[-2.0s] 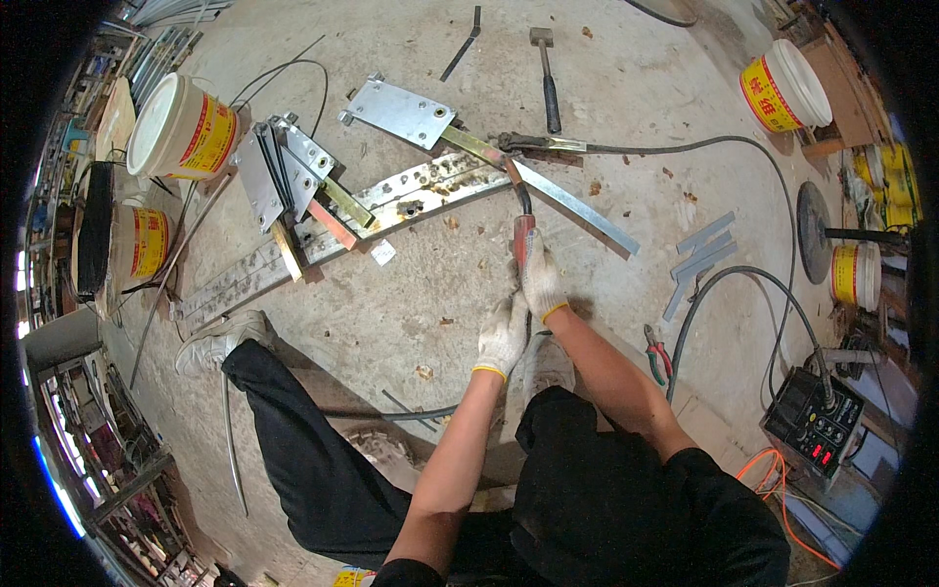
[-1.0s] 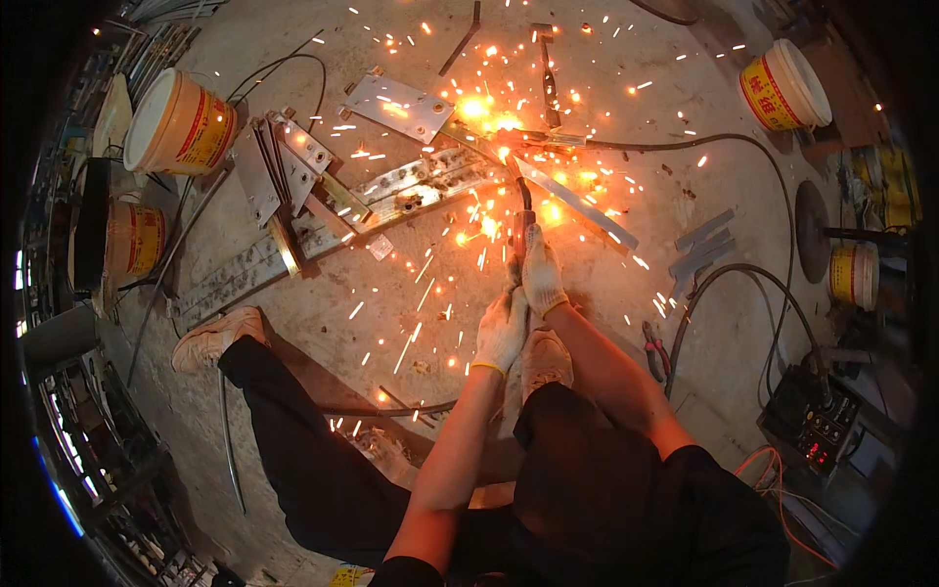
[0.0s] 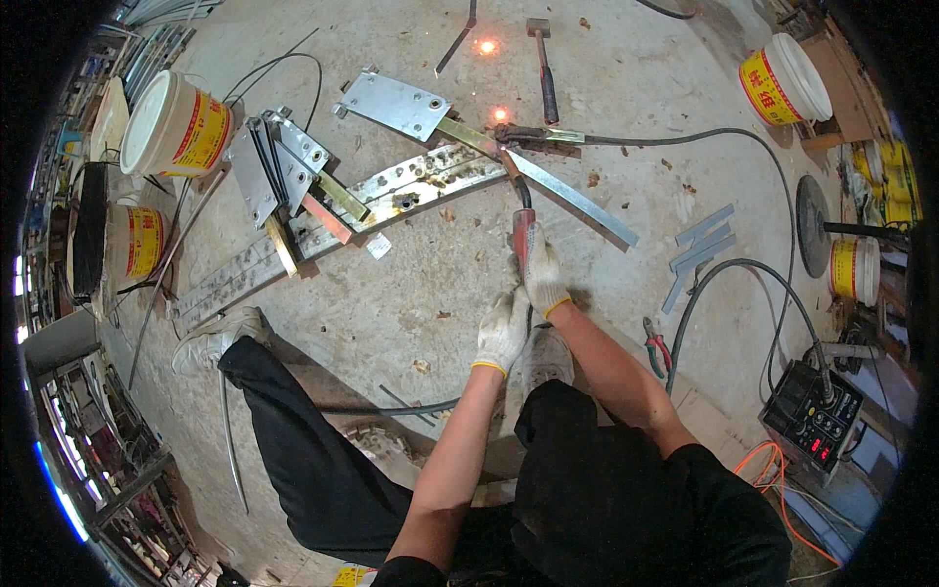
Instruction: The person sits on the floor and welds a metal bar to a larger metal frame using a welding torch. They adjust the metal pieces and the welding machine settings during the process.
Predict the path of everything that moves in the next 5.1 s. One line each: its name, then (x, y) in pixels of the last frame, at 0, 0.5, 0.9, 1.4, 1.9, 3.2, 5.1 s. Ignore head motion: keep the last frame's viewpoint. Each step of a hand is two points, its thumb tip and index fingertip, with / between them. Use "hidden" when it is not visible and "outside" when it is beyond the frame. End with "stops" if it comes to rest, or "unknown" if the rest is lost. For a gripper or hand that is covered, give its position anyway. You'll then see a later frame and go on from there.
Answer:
left hand: (524, 317)/(518, 287) (522, 292)/(512, 291) (521, 289)/(517, 288) (520, 312)/(519, 285) (527, 299)/(518, 290) (524, 309)/(520, 286) (532, 303)/(522, 293)

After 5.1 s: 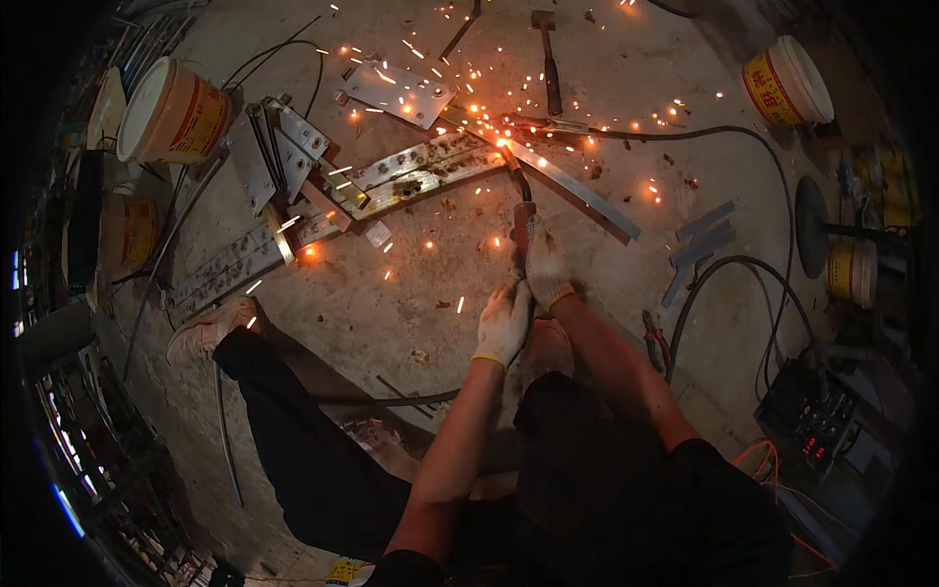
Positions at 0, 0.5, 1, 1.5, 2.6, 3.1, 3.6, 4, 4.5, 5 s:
red-handled welding torch: (524, 223) (516, 224) (521, 224) (521, 225) (501, 263) (504, 281) stops
steel plate with long extension bar: (458, 117) (458, 117) (458, 117) (458, 117) (458, 117) (457, 120) (463, 93) (472, 93) (470, 100) (465, 109)
left hand: (529, 294)/(518, 284) (527, 297)/(517, 277) (524, 288)/(515, 287) (524, 297)/(511, 287) (511, 310)/(508, 315) (490, 307)/(478, 312) (573, 333)/(565, 328) (588, 352)/(575, 344) (587, 350)/(573, 344) (581, 343)/(562, 340)
right hand: (533, 219)/(514, 231) (528, 222)/(510, 236) (534, 215)/(511, 240) (535, 220)/(513, 236) (501, 262)/(490, 266) (570, 199)/(579, 181) (559, 192)/(563, 190) (556, 197)/(559, 213) (551, 204)/(540, 224) (540, 243)/(537, 258)

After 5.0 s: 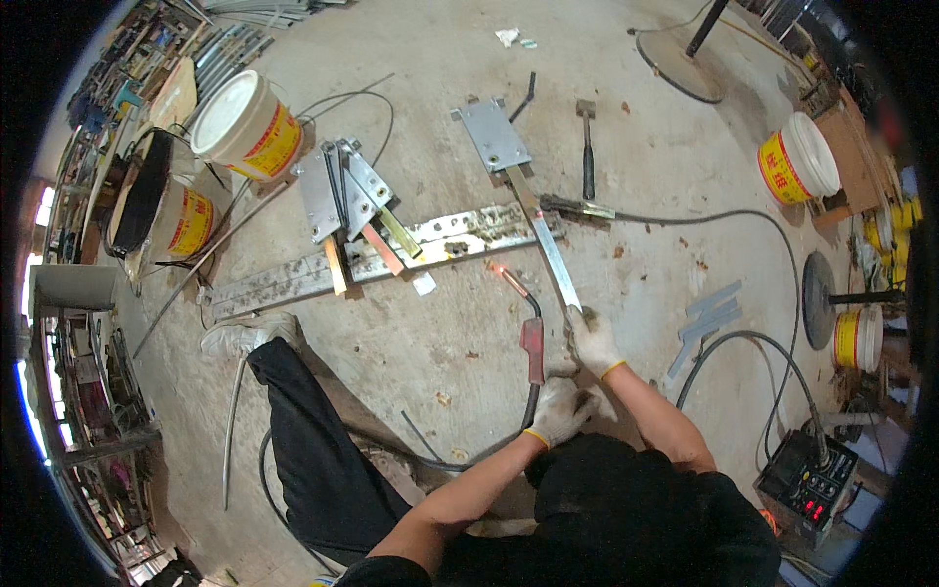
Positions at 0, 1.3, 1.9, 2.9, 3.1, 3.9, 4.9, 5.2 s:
steel plate with long extension bar: (519, 183) (498, 161) (460, 58) stops
white lidded bucket with yellow label: (246, 128) (246, 128) (246, 128) (246, 128) (246, 128) (244, 132) (252, 70) (239, 134)
left hand: (595, 403)/(578, 400) (598, 404)/(588, 400) (519, 341)/(515, 334) (340, 261)/(334, 269) (341, 260)/(338, 268) (367, 265)/(359, 291) (369, 267)/(356, 296) (376, 268)/(368, 284)
right hand: (570, 310)/(566, 324) (543, 276)/(543, 283) (516, 67)/(523, 66) (558, 160)/(564, 157) (555, 131)/(561, 126) (262, 104)/(281, 96) (284, 27)/(296, 28) (285, 76)/(301, 87)

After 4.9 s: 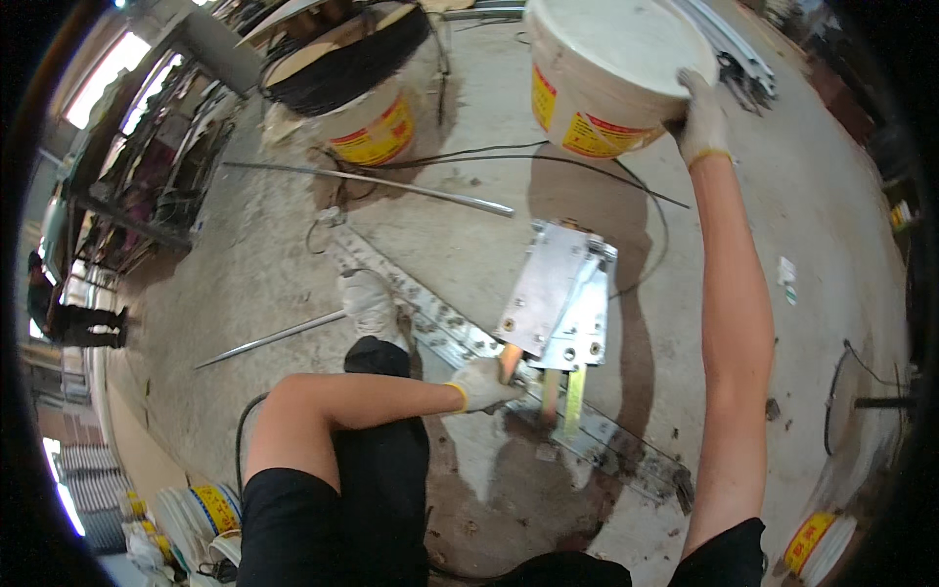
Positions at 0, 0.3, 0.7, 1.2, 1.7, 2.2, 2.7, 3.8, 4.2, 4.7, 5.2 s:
steel plate with long extension bar: (755, 255) (755, 255) (752, 248) (747, 242) (713, 383) (731, 365) stops
white lidded bucket with yellow label: (613, 70) (516, 103) stops
black-handled hammer: (769, 418) (769, 418) (769, 418) (769, 418) (769, 418) (744, 437) (771, 471) (763, 480) stops
steel plate with short brass-colored arm: (543, 291) (554, 291) (557, 289) (549, 290) (549, 287) (554, 293) (567, 310) (657, 395) stops
flat silver metal bar: hidden hidden hidden hidden hidden hidden hidden hidden hidden (689, 569) (606, 533)
left hand: (530, 390)/(494, 392) (534, 392)/(511, 387) (528, 394)/(502, 391) (523, 391)/(501, 386) (515, 378)/(501, 377) (514, 376)/(503, 371) (521, 398)/(509, 397) (600, 456)/(597, 456) (544, 455)/(532, 447) (494, 540)/(491, 527) (541, 559)/(538, 546)
right hand: (687, 69)/(684, 75) (625, 105)/(625, 131) (743, 341)/(748, 343) (734, 341)/(744, 350) (727, 471)/(736, 474) (740, 436)/(743, 442) (770, 462)/(776, 470) (595, 538)/(610, 529) (637, 556)/(650, 553) (675, 564)/(674, 567) (555, 555)/(561, 543)

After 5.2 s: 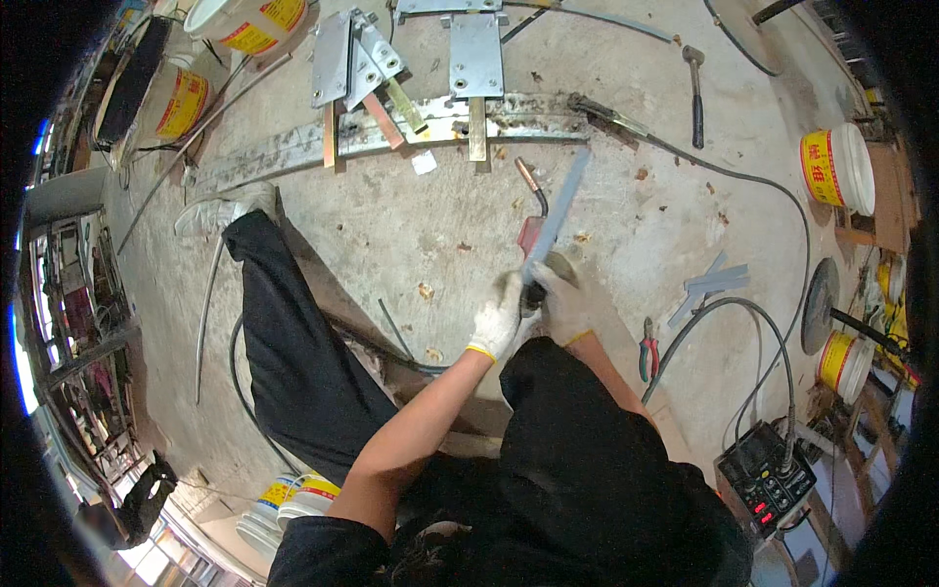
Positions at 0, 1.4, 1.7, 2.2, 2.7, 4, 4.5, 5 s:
flat silver metal bar: (558, 213) (482, 236) stops
left hand: (514, 282)/(510, 279) (483, 300)/(485, 302) stops
right hand: (529, 272)/(526, 258) (478, 171)/(482, 175) (481, 166)/(482, 169) (475, 164)/(466, 167) stops

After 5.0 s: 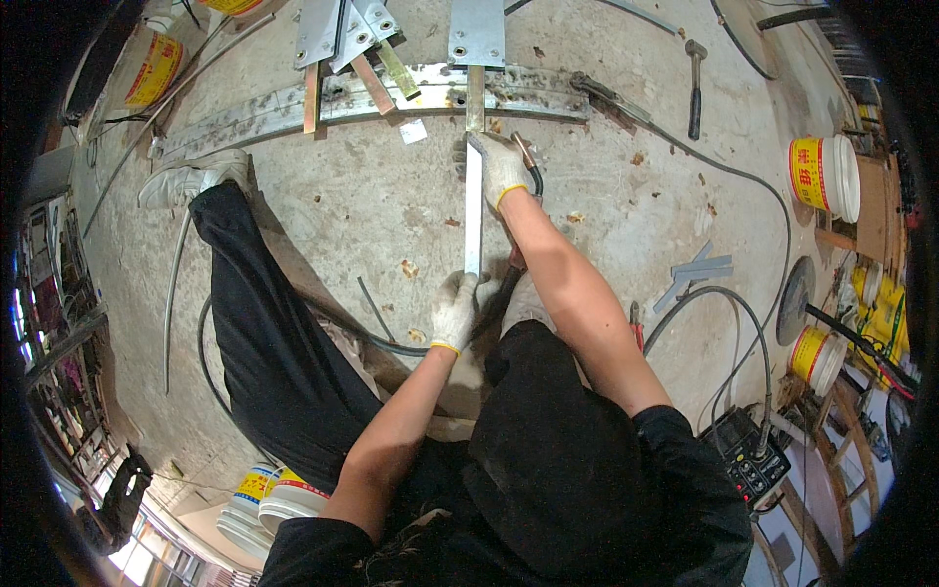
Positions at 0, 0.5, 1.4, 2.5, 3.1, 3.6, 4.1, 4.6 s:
red-handled welding torch: (516, 254) (516, 254) (516, 254) (567, 231) (528, 229) stops
right hand: (474, 133)/(468, 136) (474, 130)/(467, 135) (476, 130)/(468, 138) (564, 220)/(552, 219) (546, 216)/(515, 230) (547, 212)/(512, 231) (546, 210)/(515, 223) (550, 205)/(520, 215)

